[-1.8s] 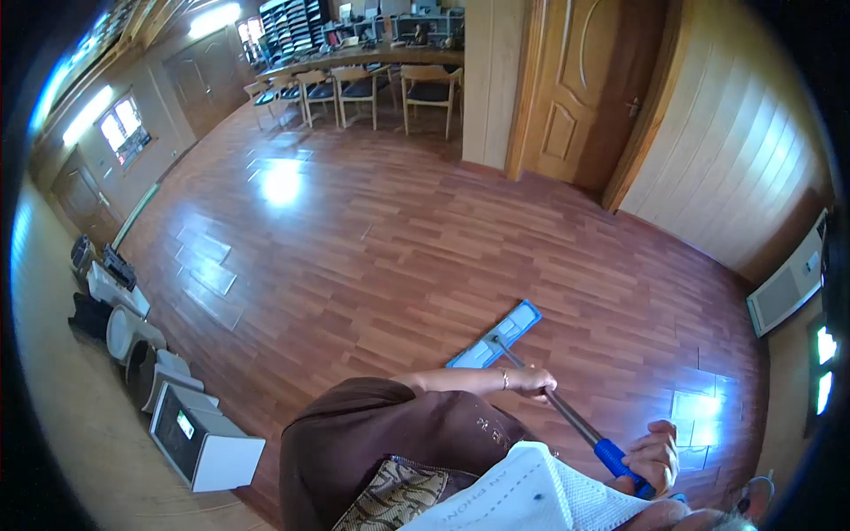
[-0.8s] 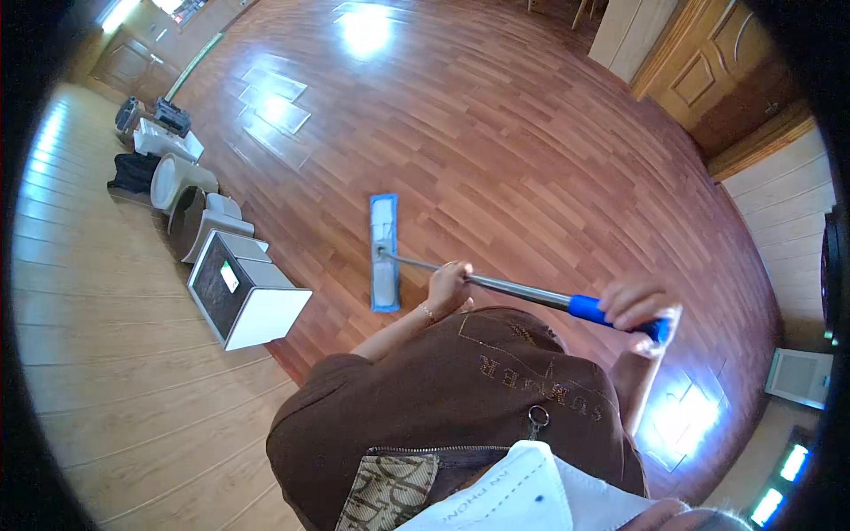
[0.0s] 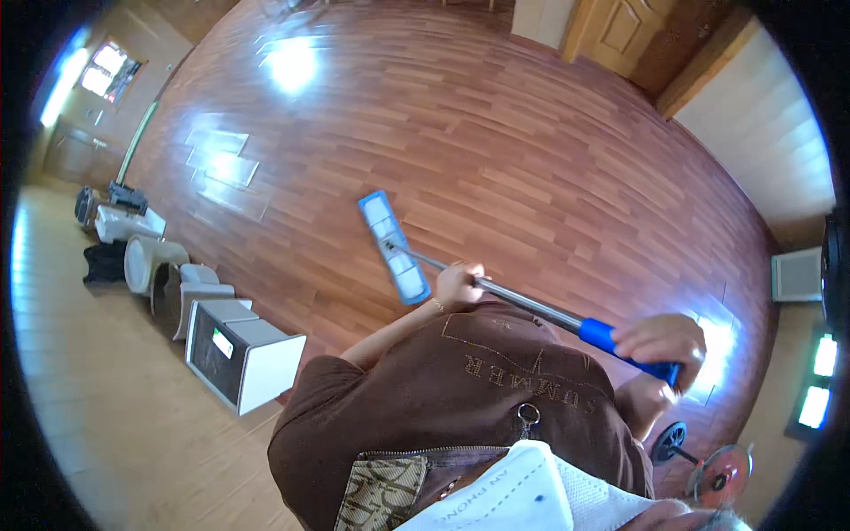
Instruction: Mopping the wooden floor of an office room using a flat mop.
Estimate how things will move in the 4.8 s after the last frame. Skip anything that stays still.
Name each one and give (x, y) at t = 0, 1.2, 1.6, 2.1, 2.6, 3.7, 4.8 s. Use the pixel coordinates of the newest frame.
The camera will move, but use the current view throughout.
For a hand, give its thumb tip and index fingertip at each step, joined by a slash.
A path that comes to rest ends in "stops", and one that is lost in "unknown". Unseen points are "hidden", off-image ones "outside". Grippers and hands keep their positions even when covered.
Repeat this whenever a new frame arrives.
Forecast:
blue flat mop with metal handle: (483, 284) (509, 164) (408, 162) (358, 180) (344, 112) (400, 70) (391, 43)
left hand: (489, 280)/(476, 281) (511, 183)/(500, 179) (413, 182)/(404, 185) (362, 211)/(356, 217) (363, 151)/(357, 151) (436, 100)/(430, 99) (391, 90)/(381, 96)
right hand: (640, 389)/(638, 355) (601, 245)/(606, 226) (502, 162)/(496, 144) (404, 111)/(397, 111) (391, 52)/(381, 48) (383, 54)/(395, 56) outside

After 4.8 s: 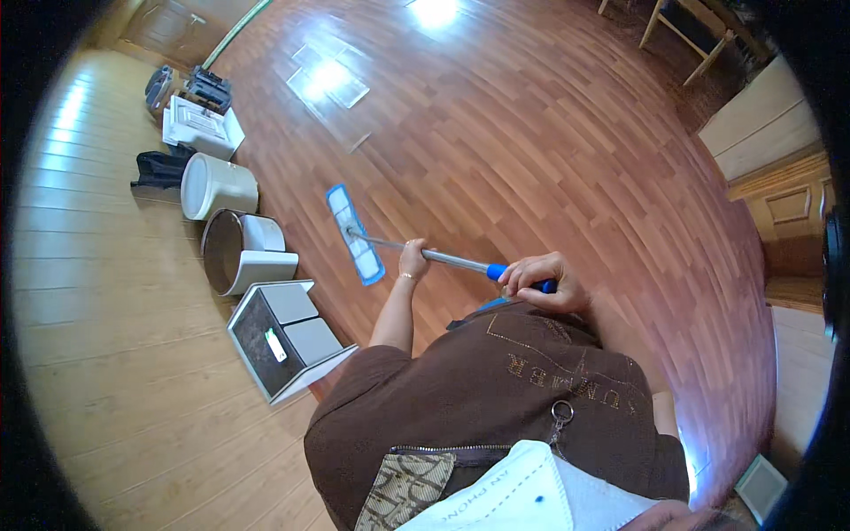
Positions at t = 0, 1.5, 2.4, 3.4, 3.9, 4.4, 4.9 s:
blue flat mop with metal handle: (430, 255) hidden outside (706, 420) (656, 208) (560, 6) outside

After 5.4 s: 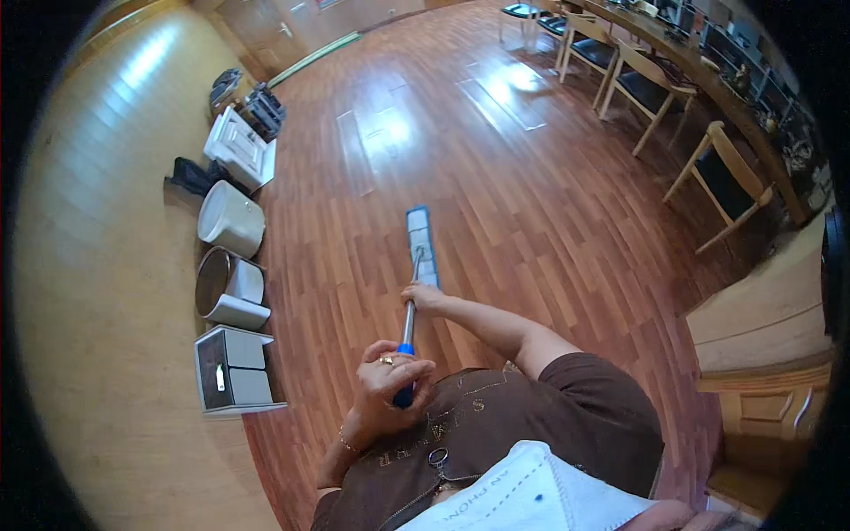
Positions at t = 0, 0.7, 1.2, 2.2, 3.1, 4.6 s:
blue flat mop with metal handle: (410, 311) (389, 411) (482, 421) (580, 340) (622, 245) (542, 203)
left hand: (428, 379)/(430, 371) outside/(351, 518) (399, 500)/(406, 490) (548, 355)/(551, 349) (571, 278)/(605, 256) (546, 227)/(541, 218)
right hand: (410, 312)/(404, 307) (396, 395)/(401, 390) (489, 389)/(501, 390) (569, 335)/(574, 335) (605, 275)/(611, 276) (526, 213)/(532, 212)

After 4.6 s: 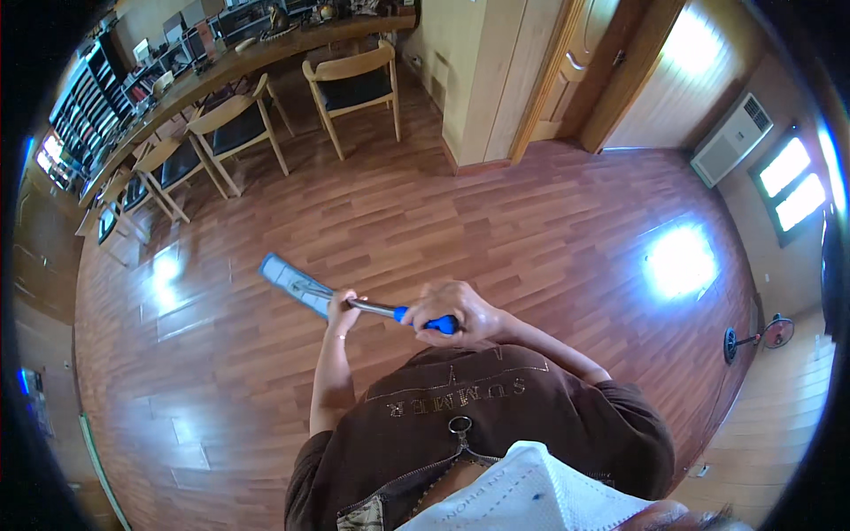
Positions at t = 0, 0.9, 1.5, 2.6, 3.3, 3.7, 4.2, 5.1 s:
blue flat mop with metal handle: (359, 304) (342, 402) (508, 400) (539, 522) hidden hidden hidden outside
left hand: (364, 301)/(352, 305) (341, 398)/(331, 400) (490, 381)/(475, 383) (518, 461)/(506, 471) outside unknown
right hand: (423, 339)/(423, 330) (419, 393)/(416, 391) (612, 446)/(618, 441) outside/(698, 524) unknown

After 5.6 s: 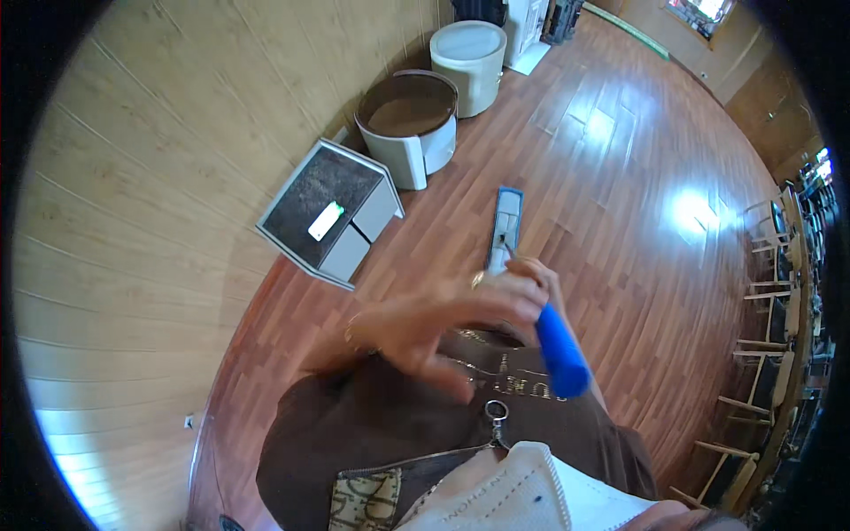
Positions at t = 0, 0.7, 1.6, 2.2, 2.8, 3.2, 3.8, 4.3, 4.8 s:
blue flat mop with metal handle: (521, 272) (425, 192) (419, 160) (382, 172) (353, 174) (375, 181) (373, 234) (359, 398) (341, 435)
left hand: (472, 400)/(540, 306) (390, 238)/(382, 216) (381, 190)/(379, 181) (319, 200)/(322, 188) (273, 195)/(278, 187) (295, 207)/(299, 198) (267, 276)/(270, 257) (243, 406)/(252, 389) (261, 419)/(266, 411)
right hand: (507, 283)/(515, 281) (431, 211)/(436, 210) (437, 174)/(441, 171) (409, 189)/(416, 183) (390, 198)/(394, 191) (411, 203)/(412, 198) (392, 244)/(402, 248) (377, 376)/(387, 386) (358, 422)/(363, 432)

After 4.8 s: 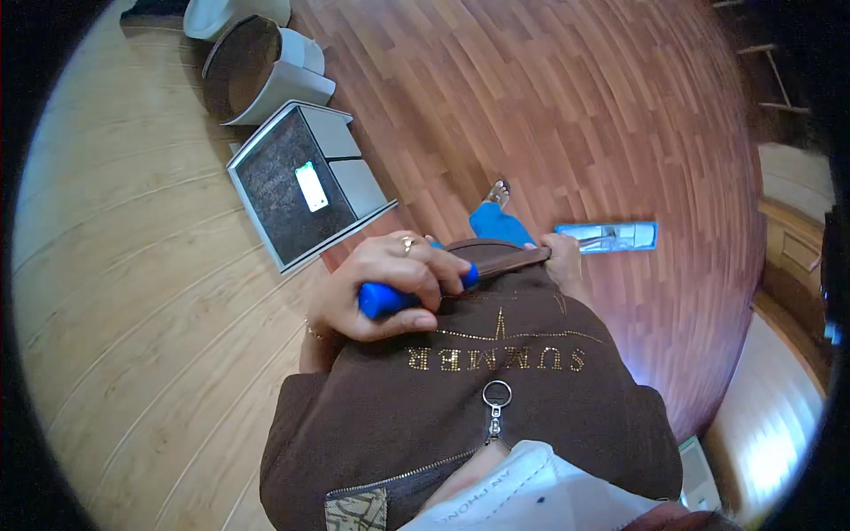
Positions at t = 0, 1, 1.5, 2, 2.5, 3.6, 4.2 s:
blue flat mop with metal handle: (538, 255) (321, 262) (472, 401) (558, 467) (500, 492) (463, 514) (538, 527)
left hand: (434, 334)/(426, 314) (261, 461)/(239, 450) outside outside outside outside outside
right hand: (527, 246)/(543, 252) (344, 236)/(348, 232) (452, 340)/(454, 333) (540, 418)/(545, 419) (498, 443)/(500, 445) (476, 475)/(471, 477) (554, 464)/(551, 470)

